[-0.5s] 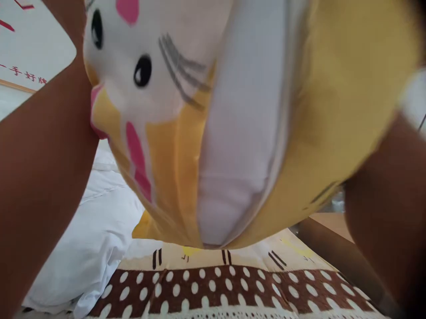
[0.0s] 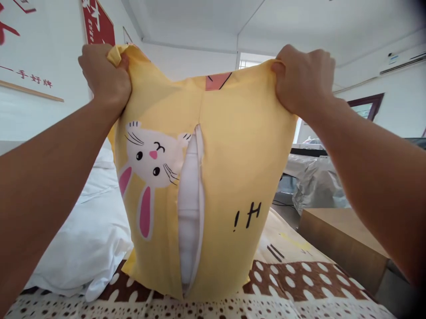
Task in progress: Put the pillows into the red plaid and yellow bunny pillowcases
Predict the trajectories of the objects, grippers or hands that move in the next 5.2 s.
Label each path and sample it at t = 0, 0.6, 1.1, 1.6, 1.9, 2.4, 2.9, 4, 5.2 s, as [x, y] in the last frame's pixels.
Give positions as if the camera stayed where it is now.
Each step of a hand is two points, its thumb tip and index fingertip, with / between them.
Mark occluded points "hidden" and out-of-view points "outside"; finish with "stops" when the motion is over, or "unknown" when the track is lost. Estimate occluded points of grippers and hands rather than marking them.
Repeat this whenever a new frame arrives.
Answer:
pillow in yellow bunny pillowcase: [200, 182] [194, 200] [199, 191] [196, 197] [190, 201] [202, 206] [204, 255] [207, 249] [202, 255]
left hand: [127, 59]/[120, 66] [143, 69]/[147, 74] [179, 215]/[172, 195] [186, 202]/[184, 218] [213, 220]/[212, 230] [172, 139]/[168, 146] [211, 232]/[210, 236] [186, 221]/[187, 226] [189, 225]/[185, 225]
right hand: [276, 64]/[270, 74] [215, 112]/[216, 117] [256, 98]/[257, 106] [248, 116]/[247, 115] [237, 123]/[237, 122] [295, 136]/[289, 141] [293, 251]/[295, 257] [235, 223]/[237, 229] [234, 236]/[233, 242]

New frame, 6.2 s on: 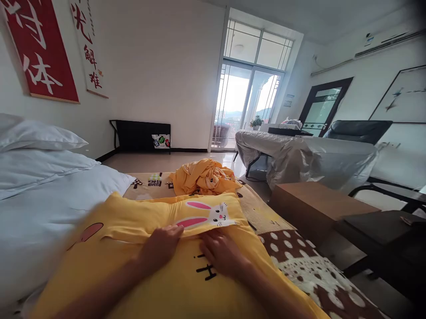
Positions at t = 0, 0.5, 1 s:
left hand: [179, 238]/[182, 242] [170, 235]/[175, 235] [131, 216]/[132, 221]
right hand: [204, 241]/[202, 243] [231, 220]/[229, 220] [214, 218]/[211, 215]

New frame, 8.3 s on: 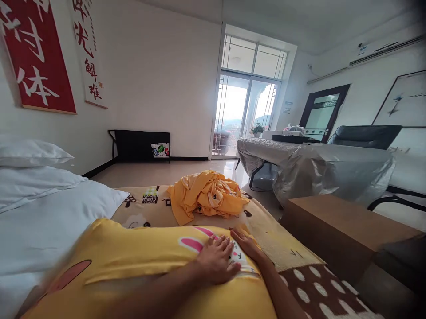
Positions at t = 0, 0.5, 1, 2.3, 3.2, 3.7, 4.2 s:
pillow in yellow bunny pillowcase: [160, 270] [169, 263] [164, 257] [173, 255] [176, 258] [163, 261] [149, 266]
left hand: [247, 257]/[238, 237] [242, 284]/[241, 252] [231, 282]/[233, 258] [252, 283]/[245, 283] [143, 254]/[161, 246] unknown
right hand: [231, 229]/[227, 228] [257, 224]/[257, 220] [241, 215]/[240, 220] [270, 220]/[267, 223] [263, 254]/[252, 248] [253, 239]/[246, 233] [216, 240]/[213, 237]

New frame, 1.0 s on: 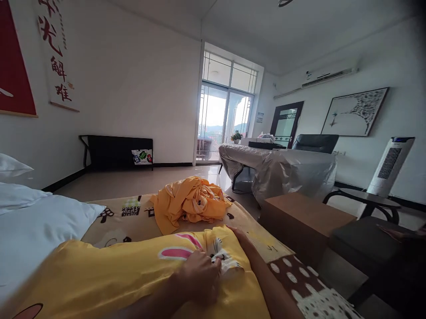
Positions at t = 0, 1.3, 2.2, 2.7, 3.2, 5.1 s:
pillow in yellow bunny pillowcase: [146, 276] [157, 272] [161, 275] [146, 281] [129, 288] [124, 315]
left hand: [216, 290]/[218, 265] [235, 287]/[229, 289] [123, 276]/[144, 263] unknown
right hand: [225, 221]/[224, 226] [250, 223]/[248, 226] [245, 257]/[235, 252] [236, 243]/[230, 238] [202, 249]/[199, 247] [215, 236]/[208, 227]

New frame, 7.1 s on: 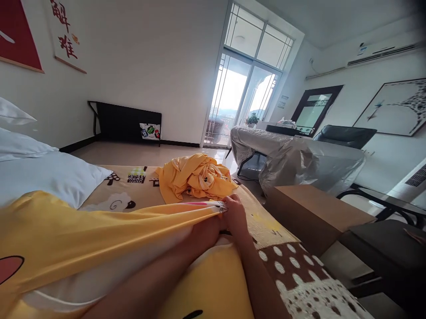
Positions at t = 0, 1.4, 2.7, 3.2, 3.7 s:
left hand: [221, 221]/[223, 211] [224, 244]/[225, 240] unknown

